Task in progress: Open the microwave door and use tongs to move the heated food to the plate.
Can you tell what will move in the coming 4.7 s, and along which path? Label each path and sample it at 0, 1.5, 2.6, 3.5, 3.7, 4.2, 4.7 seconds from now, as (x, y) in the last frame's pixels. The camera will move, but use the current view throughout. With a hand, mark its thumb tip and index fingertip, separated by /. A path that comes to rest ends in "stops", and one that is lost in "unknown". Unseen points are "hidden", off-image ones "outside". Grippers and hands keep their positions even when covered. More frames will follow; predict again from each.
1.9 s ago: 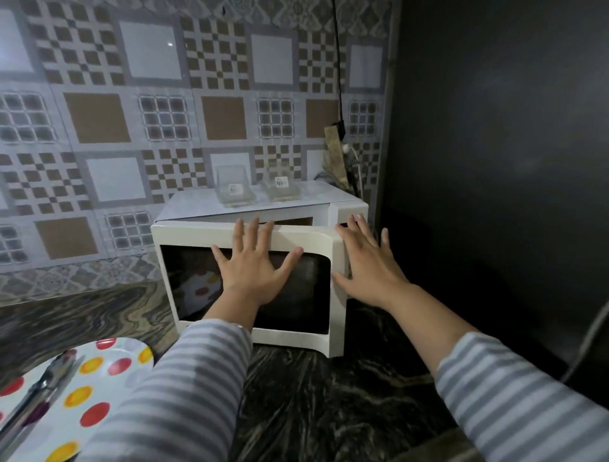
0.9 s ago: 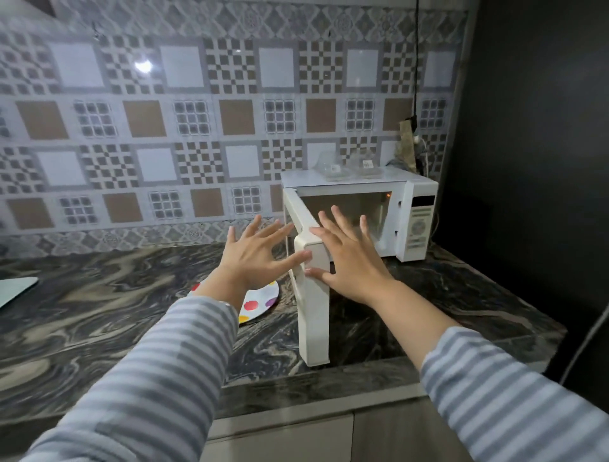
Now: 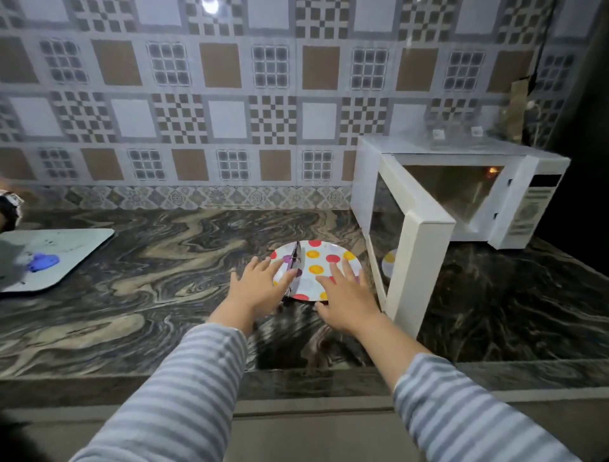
white polka-dot plate: (312, 270) (274, 331) outside (516, 277) (494, 273) (482, 279) (480, 280)
metal tongs: (293, 264) (242, 328) outside (490, 267) (469, 266) (461, 275) (461, 275)
left hand: (294, 269)/(282, 255) (250, 350)/(218, 324) outside (513, 278)/(460, 269) (483, 276)/(450, 270) (476, 284)/(443, 279) (478, 278)/(446, 279)
right hand: (315, 298)/(317, 271) (306, 348)/(331, 314) outside (541, 284)/(553, 261) (519, 278)/(526, 257) (510, 282)/(502, 266) (510, 280)/(501, 268)

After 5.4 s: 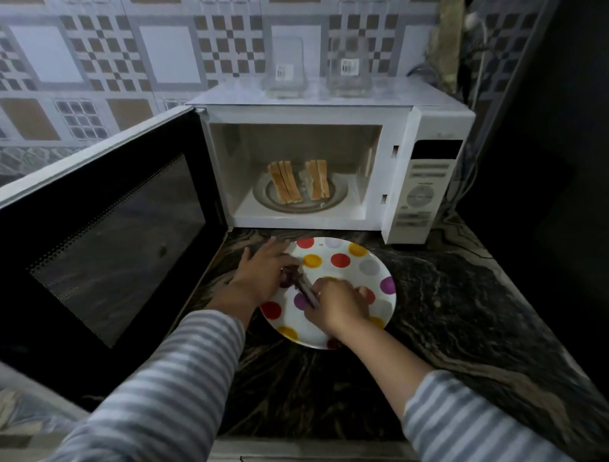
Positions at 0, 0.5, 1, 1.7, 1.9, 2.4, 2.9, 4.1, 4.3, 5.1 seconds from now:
metal tongs: (304, 286) (316, 279) (322, 277) (314, 278) (318, 268) (291, 200) (282, 192) (325, 300) (329, 297) (320, 194)
stack of bread slices: (284, 182) (284, 182) (284, 182) (284, 182) (284, 182) (284, 182) (282, 175) (315, 278) stops
left hand: (280, 275)/(301, 257) (296, 267)/(305, 263) (297, 272)/(303, 261) (284, 278)/(280, 247) (281, 290)/(268, 264) stops
right hand: (305, 300)/(313, 297) (310, 285)/(308, 262) (331, 282)/(333, 269) (328, 288)/(318, 267) (329, 278)/(323, 259) (293, 205)/(310, 200) (288, 194)/(297, 197) (321, 313)/(343, 292) (324, 319)/(352, 289) (312, 202)/(330, 206)

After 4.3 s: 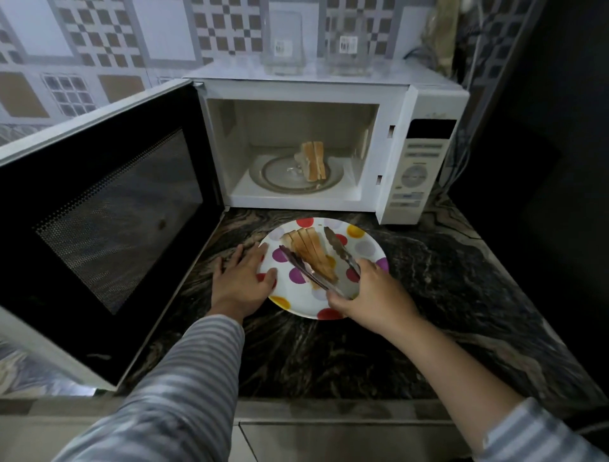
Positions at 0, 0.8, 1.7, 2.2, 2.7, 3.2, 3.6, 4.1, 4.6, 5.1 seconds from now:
metal tongs: (325, 270) (318, 176) (323, 184) (359, 249) (354, 264) (391, 262) (322, 253) (311, 276) (326, 268) (321, 268)
stack of bread slices: (311, 161) (311, 161) (319, 166) (345, 225) (348, 243) stops
left hand: (274, 266)/(264, 241) (274, 264)/(265, 237) (276, 264)/(261, 234) (276, 267)/(261, 237) (275, 267)/(260, 236) (272, 252)/(253, 225) (312, 252)/(299, 211) (288, 279)/(299, 262) (288, 269)/(300, 259) (290, 271)/(301, 261)
right hand: (320, 290)/(347, 264) (309, 182)/(326, 187) (320, 193)/(330, 199) (359, 263)/(366, 252) (356, 279)/(368, 270) (402, 288)/(405, 261) (329, 269)/(333, 246) (313, 288)/(314, 262) (355, 286)/(350, 263) (337, 280)/(327, 262)

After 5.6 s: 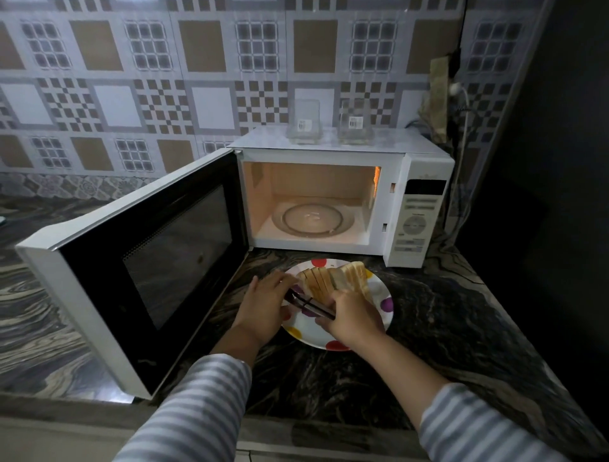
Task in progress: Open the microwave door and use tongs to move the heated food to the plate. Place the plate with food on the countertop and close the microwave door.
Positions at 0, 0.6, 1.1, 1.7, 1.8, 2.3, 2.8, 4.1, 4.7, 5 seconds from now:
white polka-dot plate: (335, 304) (335, 304) (335, 304) (328, 324) (325, 339) outside outside (86, 297) (125, 295) (128, 282)
metal tongs: (312, 305) (316, 327) (316, 327) (294, 338) (289, 354) outside hidden outside (3, 280) outside
stack of bread slices: (319, 286) (319, 286) (319, 286) (312, 307) (308, 323) outside outside (6, 278) (53, 270) (51, 273)
stack of bread slices: (352, 279) (352, 279) (352, 279) (347, 309) (346, 329) outside hidden (35, 277) (90, 273) (94, 276)
left hand: (288, 304)/(298, 274) (299, 319)/(281, 297) (311, 309)/(279, 286) (295, 317)/(277, 300) (286, 333)/(266, 312) outside outside (13, 285)/(12, 275) (66, 277)/(66, 281) (64, 279)/(66, 269)
right hand: (314, 314)/(325, 307) (349, 298)/(351, 296) (376, 296)/(373, 287) (374, 320)/(381, 297) (373, 338)/(376, 309) outside/(356, 441) outside (102, 295)/(124, 265) (138, 287)/(161, 268) (143, 291)/(163, 269)

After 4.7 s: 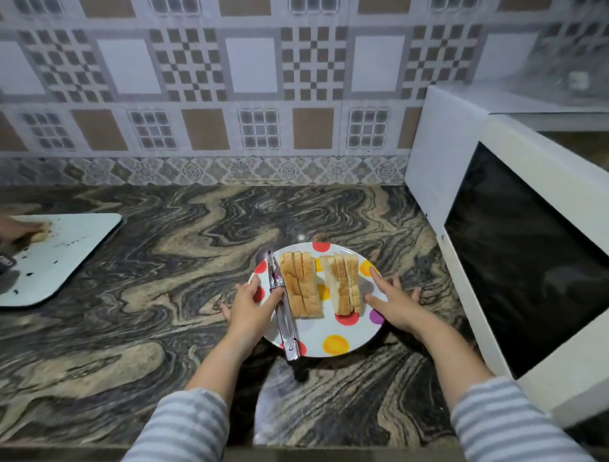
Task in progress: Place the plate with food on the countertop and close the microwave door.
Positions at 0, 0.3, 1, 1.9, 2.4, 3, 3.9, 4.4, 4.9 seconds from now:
white microwave door with dark window: (528, 262) (528, 262) (528, 262) (523, 278) (569, 263) (568, 216) (513, 190) (509, 190) (498, 187)
white polka-dot plate: (318, 299) (314, 284) (314, 284) (314, 284) (314, 284) (314, 284) hidden hidden hidden
left hand: (281, 287)/(265, 290) (280, 289)/(259, 275) (283, 289)/(263, 264) (578, 349)/(600, 185) outside outside outside outside outside
right hand: (362, 293)/(369, 267) (367, 296)/(372, 268) (388, 318)/(391, 284) outside outside outside outside outside outside

